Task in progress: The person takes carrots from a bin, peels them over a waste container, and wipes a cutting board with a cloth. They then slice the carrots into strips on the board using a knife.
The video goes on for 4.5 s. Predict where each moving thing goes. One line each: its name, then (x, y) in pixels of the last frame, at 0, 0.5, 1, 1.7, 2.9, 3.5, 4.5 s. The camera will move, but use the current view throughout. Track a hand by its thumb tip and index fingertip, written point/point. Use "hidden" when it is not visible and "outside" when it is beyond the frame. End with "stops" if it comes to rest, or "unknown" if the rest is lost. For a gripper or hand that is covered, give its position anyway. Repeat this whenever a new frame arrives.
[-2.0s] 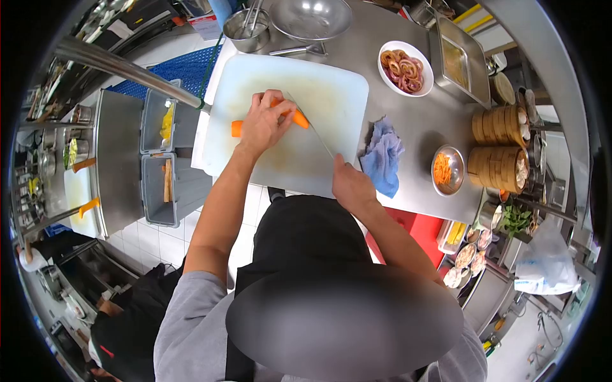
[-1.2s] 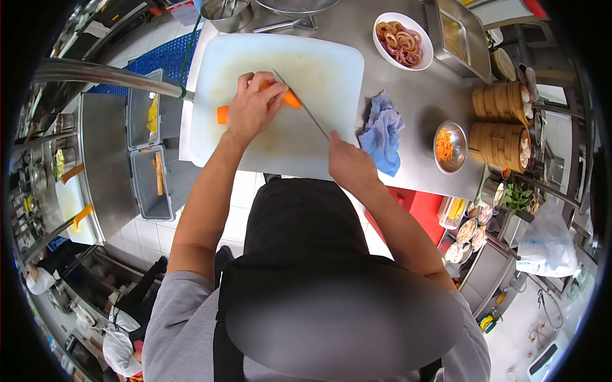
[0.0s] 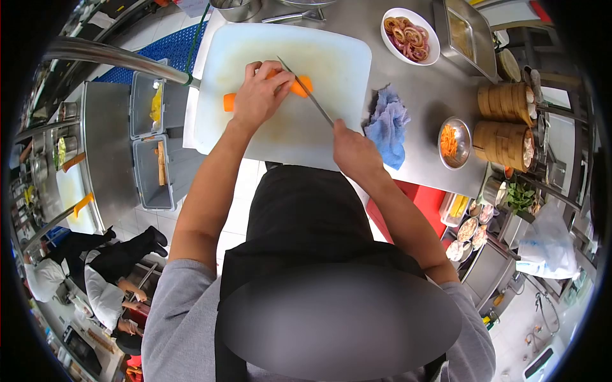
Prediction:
kitchen knife with yellow handle: (315, 101) (313, 101) (323, 114) (320, 112) (308, 99) (305, 97) (310, 106)
left hand: (289, 81)/(292, 77) (289, 81)/(292, 77) (288, 81)/(290, 76) (287, 81)/(290, 76) (283, 79)/(284, 73) stops
right hand: (342, 139)/(343, 128) (340, 139)/(340, 128) (351, 151)/(355, 147) (353, 156)/(352, 143) (337, 136)/(336, 121) (330, 129)/(334, 126) (335, 140)/(342, 137)

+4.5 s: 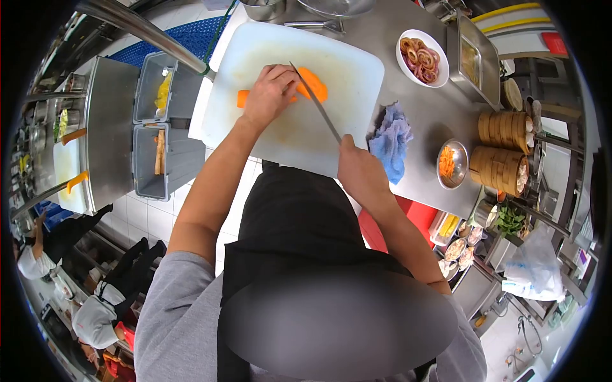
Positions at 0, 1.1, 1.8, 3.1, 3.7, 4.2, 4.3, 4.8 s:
kitchen knife with yellow handle: (322, 113) (317, 106) (315, 102) (305, 92) (311, 100) (305, 93) (309, 98) (301, 89)
left hand: (295, 82)/(298, 77) (292, 78)/(293, 74) (291, 78)/(292, 71) (288, 77)/(289, 71) (286, 75)/(285, 71) stops
right hand: (342, 149)/(349, 147) (346, 147)/(346, 139) (337, 139)/(343, 138) (328, 126)/(329, 118) (339, 142)/(339, 128) (335, 134)/(336, 123) (339, 140)/(341, 130) (326, 120)/(326, 110)

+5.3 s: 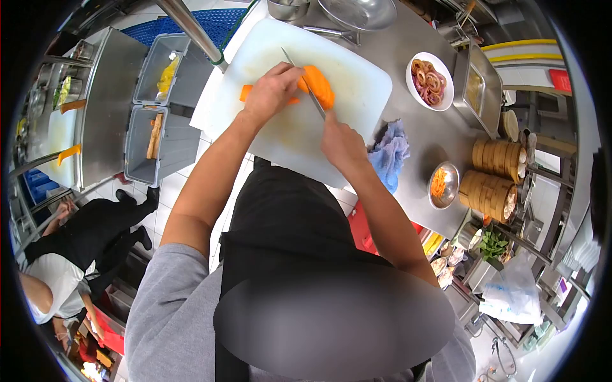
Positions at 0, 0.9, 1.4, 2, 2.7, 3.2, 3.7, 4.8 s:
right hand: (331, 130)/(333, 119) (343, 141)/(346, 135) (330, 125)/(331, 118) (336, 135)/(338, 124) (328, 124)/(330, 112) (325, 121)/(327, 113) (328, 124)/(334, 117) (326, 117)/(326, 111)

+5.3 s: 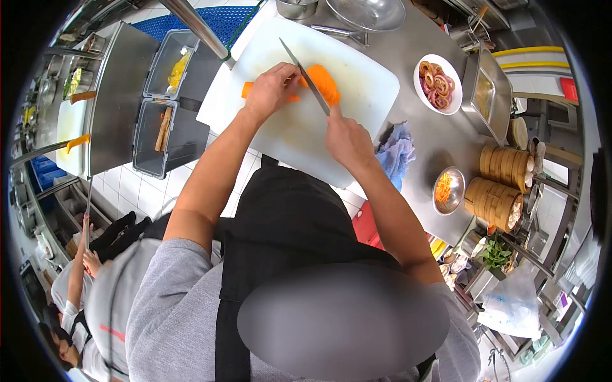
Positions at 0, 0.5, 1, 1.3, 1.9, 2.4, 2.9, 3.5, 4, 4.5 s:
kitchen knife with yellow handle: (313, 89) (308, 88) (309, 87) (310, 87) (310, 88) (303, 86) (305, 86) (366, 108) (367, 123) (360, 133)
thick peeled carrot piece: (317, 84) (316, 83) (316, 83) (318, 83) (318, 84) (319, 83) (321, 85) (327, 88) (320, 84) (328, 93)
tapered peeled carrot piece: (251, 91) (251, 91) (251, 91) (251, 91) (251, 91) (251, 91) (251, 91) (251, 91) (262, 56) (265, 59)
left hand: (296, 77)/(297, 72) (295, 78)/(298, 72) (294, 79)/(295, 74) (294, 79)/(295, 73) (294, 81)/(295, 75) (294, 80)/(296, 74) (295, 77)/(301, 66) (316, 83)/(327, 68) (266, 64)/(255, 59) (326, 105)/(347, 95)
right hand: (335, 123)/(337, 114) (326, 115)/(330, 111) (328, 118)/(331, 113) (328, 117)/(335, 113) (328, 115)/(334, 113) (320, 107)/(324, 106) (321, 114)/(324, 109) (366, 134)/(372, 135) (360, 148)/(366, 152) (353, 163)/(359, 164)

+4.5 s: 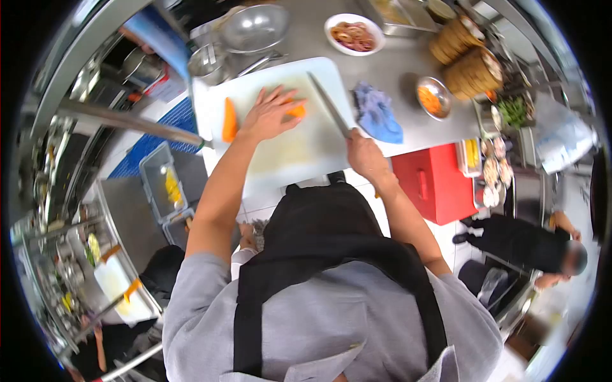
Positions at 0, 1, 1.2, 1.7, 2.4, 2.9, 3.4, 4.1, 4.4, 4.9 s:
kitchen knife with yellow handle: (335, 115) (315, 112) (307, 115) (291, 104) (292, 106) (296, 111) (291, 109) (286, 109) (285, 110) (290, 116)
thick peeled carrot piece: (290, 109) (285, 120) (284, 122) (294, 118) (295, 120) (296, 122) (293, 120) stops
left hand: (295, 117)/(303, 98) (280, 132)/(269, 106) (284, 139)/(274, 112) (291, 112)/(291, 111) (290, 114)/(290, 111) (289, 117)/(289, 114) (285, 116)/(285, 114) (279, 121)/(280, 116) stops
right hand: (349, 138)/(354, 136) (342, 133)/(342, 126) (337, 133)/(335, 125) (324, 118)/(323, 111) (324, 119)/(323, 113) (331, 128)/(330, 122) (324, 122)/(321, 115) (317, 123)/(316, 117) (315, 125)/(314, 118) (321, 132)/(321, 125)

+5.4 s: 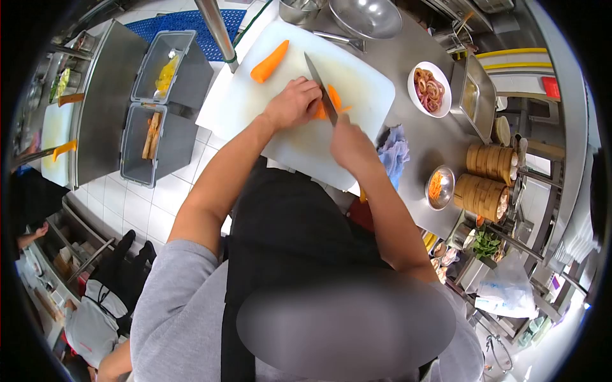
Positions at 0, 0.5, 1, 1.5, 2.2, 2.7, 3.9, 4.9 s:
kitchen knife with yellow handle: (326, 99) (325, 104) (317, 93) (316, 102) (313, 97) (315, 104) (308, 98) (302, 97)
thick peeled carrot piece: (323, 105) (320, 105) (316, 104) (314, 104) (313, 104) stops
left hand: (313, 99)/(318, 97) (308, 98)/(313, 94) (303, 100)/(313, 94) (300, 99)/(310, 94) (293, 100)/(309, 95) (293, 101)/(304, 96) (294, 100)/(301, 96) (285, 102)/(294, 95)
right hand: (338, 130)/(343, 121) (338, 139)/(342, 134) (331, 130)/(334, 123) (329, 138)/(332, 133) (326, 130)/(330, 124) (329, 137)/(332, 130) (322, 129)/(327, 123) (316, 134)/(321, 126)

